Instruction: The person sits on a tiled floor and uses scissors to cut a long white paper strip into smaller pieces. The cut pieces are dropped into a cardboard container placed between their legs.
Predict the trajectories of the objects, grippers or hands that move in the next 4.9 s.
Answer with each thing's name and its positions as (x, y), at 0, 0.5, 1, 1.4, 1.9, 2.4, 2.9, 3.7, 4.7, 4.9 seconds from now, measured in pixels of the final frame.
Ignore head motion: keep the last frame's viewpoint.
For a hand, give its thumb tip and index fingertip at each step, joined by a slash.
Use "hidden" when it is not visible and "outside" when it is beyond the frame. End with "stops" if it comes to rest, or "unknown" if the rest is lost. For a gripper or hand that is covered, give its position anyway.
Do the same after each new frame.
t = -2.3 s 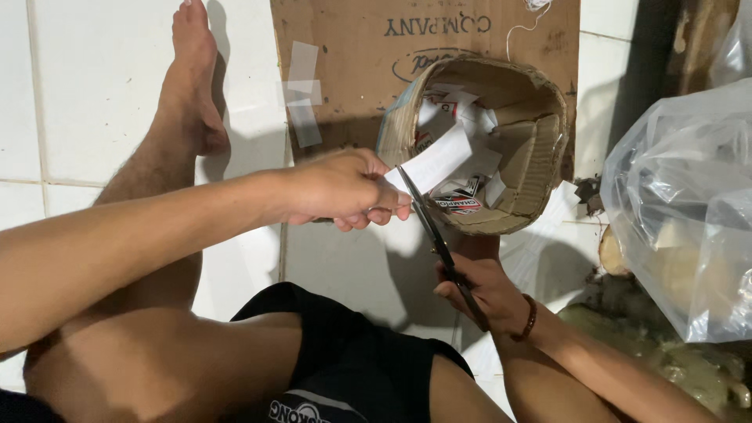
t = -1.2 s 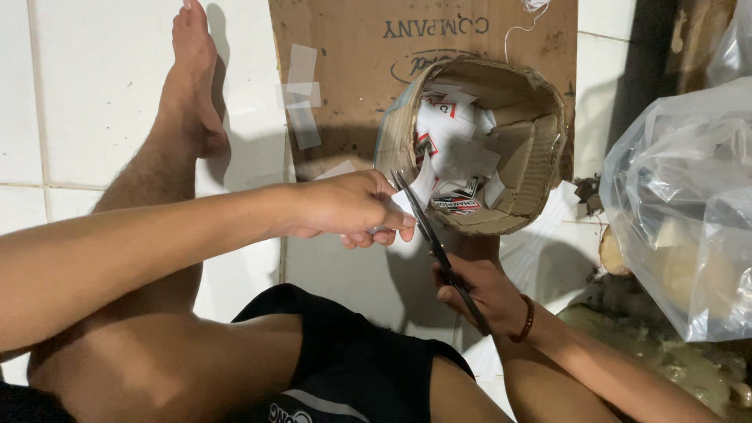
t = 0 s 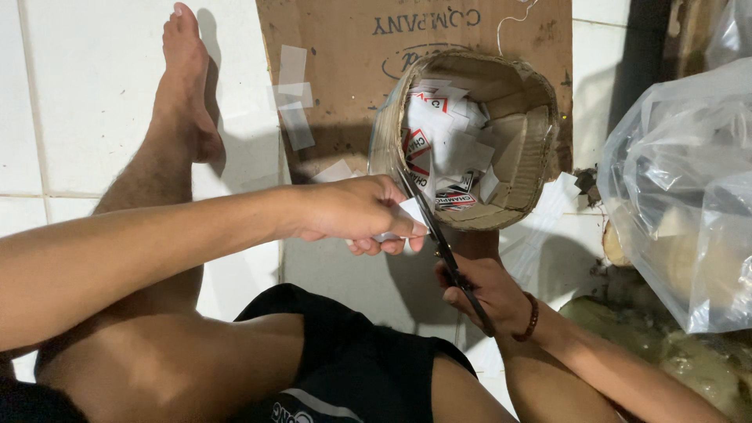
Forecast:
black scissors: (443, 247) (447, 247) (456, 243) (464, 240) (473, 244) (544, 228) (481, 231) (433, 252) (428, 252) (426, 250)
white paper label strip: (410, 215) (419, 221) (430, 220) (436, 213) (424, 223) (373, 183) (370, 206) (383, 238) (380, 249) (379, 252)
left hand: (422, 240)/(416, 261) (434, 244)/(425, 266) (446, 242)/(438, 261) (452, 234)/(446, 251) (456, 229)/(453, 244) (390, 179)/(388, 212) (372, 203)/(369, 236) (403, 227)/(404, 261) (399, 243)/(409, 267) (396, 241)/(406, 267)
right hand: (443, 288)/(435, 288) (446, 290)/(434, 286) (455, 285)/(442, 285) (457, 281)/(450, 290) (473, 295)/(448, 280) (533, 275)/(491, 254) (473, 275)/(448, 263) (432, 292)/(427, 293) (430, 296)/(418, 292) (427, 295)/(424, 300)

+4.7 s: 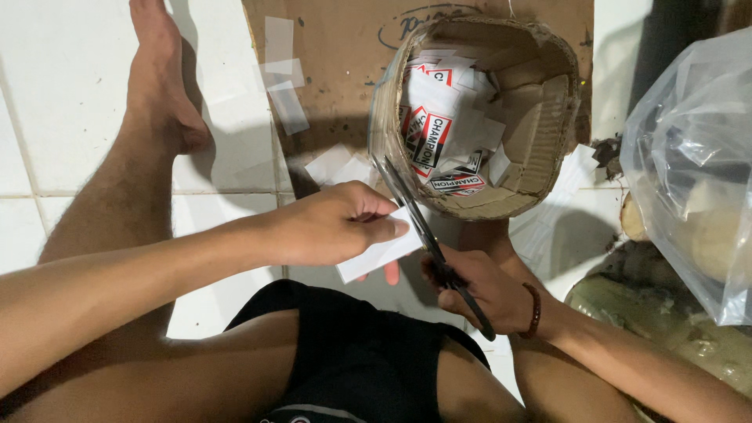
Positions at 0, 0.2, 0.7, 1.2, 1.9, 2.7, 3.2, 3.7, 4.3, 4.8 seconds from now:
black scissors: (432, 247) (430, 243) (429, 257) (409, 254) (412, 249) (406, 251) (406, 251) (417, 255) stops
translucent paper scrap: (281, 74) (281, 74) (281, 74) (281, 74) (281, 74) (285, 87) (290, 94) (293, 89) (288, 91) (286, 89)
left hand: (400, 241)/(412, 266) (396, 238)/(408, 265) (415, 239)/(410, 249) (451, 138)/(460, 141) (255, 58)/(245, 71) (286, 144)/(286, 99) (287, 140)/(292, 115) (296, 134)/(290, 119) (311, 168)/(304, 124) (299, 132)/(303, 114)
right hand: (435, 295)/(423, 288) (433, 293)/(430, 296) (418, 277)/(432, 284) (413, 295)/(442, 289) (424, 291)/(431, 271) (412, 292)/(428, 279) (413, 293)/(430, 280) (424, 293)/(444, 284) stops

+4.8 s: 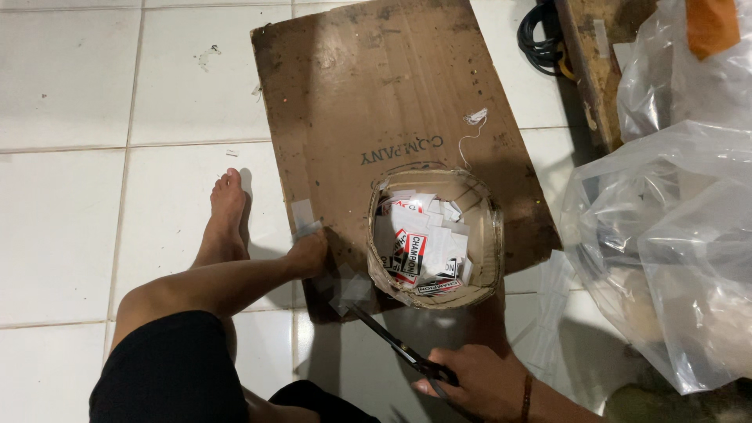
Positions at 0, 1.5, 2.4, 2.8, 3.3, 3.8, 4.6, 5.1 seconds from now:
black scissors: (407, 352) (406, 350) (406, 356) (413, 357) (435, 336) (441, 322) (447, 314) (444, 320)
translucent paper scrap: hidden (291, 261) (327, 248) hidden hidden hidden hidden hidden
left hand: (319, 260)/(322, 247) (321, 256)/(315, 271) (319, 259)/(306, 247) (329, 297)/(321, 255) (377, 365)/(363, 361) (465, 357)/(454, 341) (565, 295)/(574, 278) (563, 291)/(562, 253)
right hand: (419, 392)/(437, 382) (424, 387)/(428, 374) (419, 395)/(430, 375) (425, 387)/(432, 371) (441, 373)/(443, 358) (441, 350)/(444, 344) (453, 350)/(458, 342) (452, 357)/(450, 346)

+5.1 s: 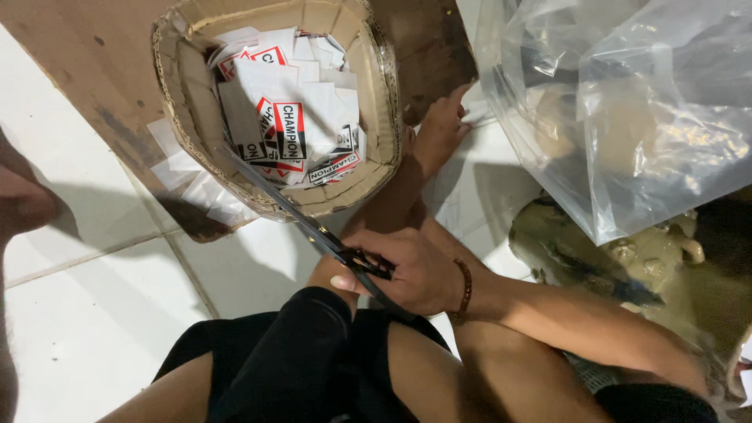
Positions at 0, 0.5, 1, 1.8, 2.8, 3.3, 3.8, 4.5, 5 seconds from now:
black scissors: (323, 237) (323, 238) (347, 221) (354, 194) (362, 177) (359, 167) (349, 177) (334, 236) (338, 227)
long white paper label strip: hidden (475, 109) (429, 190) (194, 356) (222, 294) (204, 263) (171, 193) (166, 185) (142, 179)
left hand: (475, 132)/(474, 85) (485, 143)/(479, 137) (435, 200)/(431, 190) (238, 355)/(231, 387) (227, 342)/(256, 331) (221, 284)/(238, 301) (189, 212)/(207, 248) (187, 213)/(210, 240) (159, 188)/(191, 210)
right hand: (340, 286)/(338, 266) (335, 278)/(333, 264) (354, 266)/(350, 260) (290, 309)/(324, 266) (310, 253)/(335, 234) (313, 239)/(333, 219) (356, 227)/(351, 225) (334, 280)/(327, 264) (341, 267)/(340, 261)

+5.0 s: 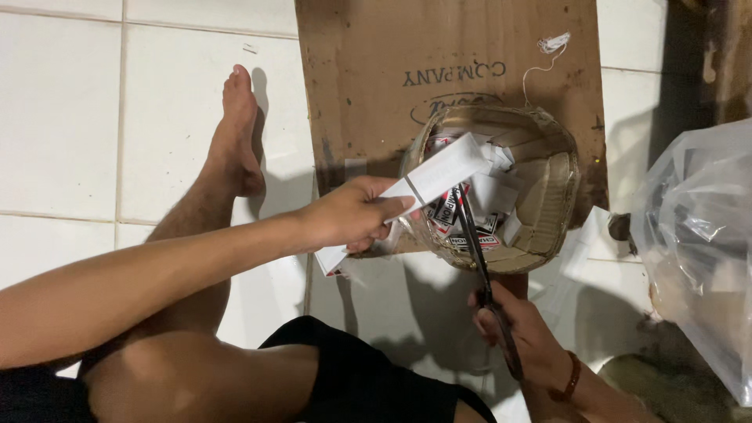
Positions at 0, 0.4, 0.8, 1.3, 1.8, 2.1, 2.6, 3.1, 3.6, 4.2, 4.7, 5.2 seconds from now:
black scissors: (485, 286) (467, 282) (466, 283) (464, 282) (464, 281) (465, 285) (467, 287) stops
long white paper label strip: (402, 197) (401, 187) (410, 202) (409, 206) (409, 206) (408, 214) (411, 217) (410, 222) (409, 230) (411, 236) (411, 244) (413, 249)
left hand: (411, 207)/(416, 227) (411, 202)/(413, 220) (425, 219)/(424, 233) (425, 223)/(424, 241) (428, 224)/(424, 242) (430, 234)/(430, 249) (432, 236)/(431, 254) (437, 242)/(431, 259) (440, 249)/(434, 266) (443, 255)/(438, 271) (446, 267)/(440, 281) (449, 274)/(446, 287)
right hand: (481, 318)/(472, 314) (473, 333)/(468, 328) (471, 336)/(468, 329) (468, 337)/(469, 335) (473, 340)/(471, 337) stops

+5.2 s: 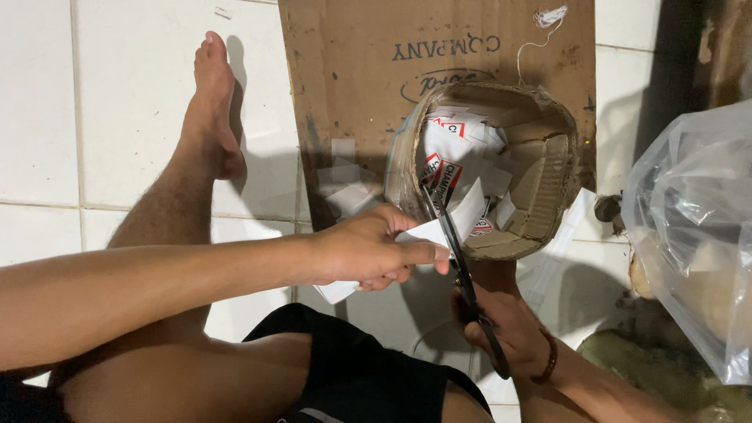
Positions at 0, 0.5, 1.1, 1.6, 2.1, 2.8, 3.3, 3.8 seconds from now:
black scissors: (464, 277) (461, 278) (461, 276) (463, 275) (464, 278) (464, 283) (465, 282) (487, 244)
long white paper label strip: (409, 239) (408, 244) (402, 258) (401, 264) (403, 268) (404, 272) (406, 273) (411, 278)
left hand: (447, 264)/(443, 277) (448, 273)/(442, 286) (451, 279)/(443, 294) (455, 278)/(448, 291) (457, 283)/(447, 300) (460, 286)/(442, 308) (463, 291)/(439, 311) (439, 301)/(436, 317)
right hand: (470, 332)/(461, 323) (466, 333)/(448, 316) (466, 332)/(439, 298) (473, 337)/(439, 293) (474, 349)/(440, 301) (474, 344)/(443, 306) (475, 346)/(443, 309) (464, 310)/(462, 303)

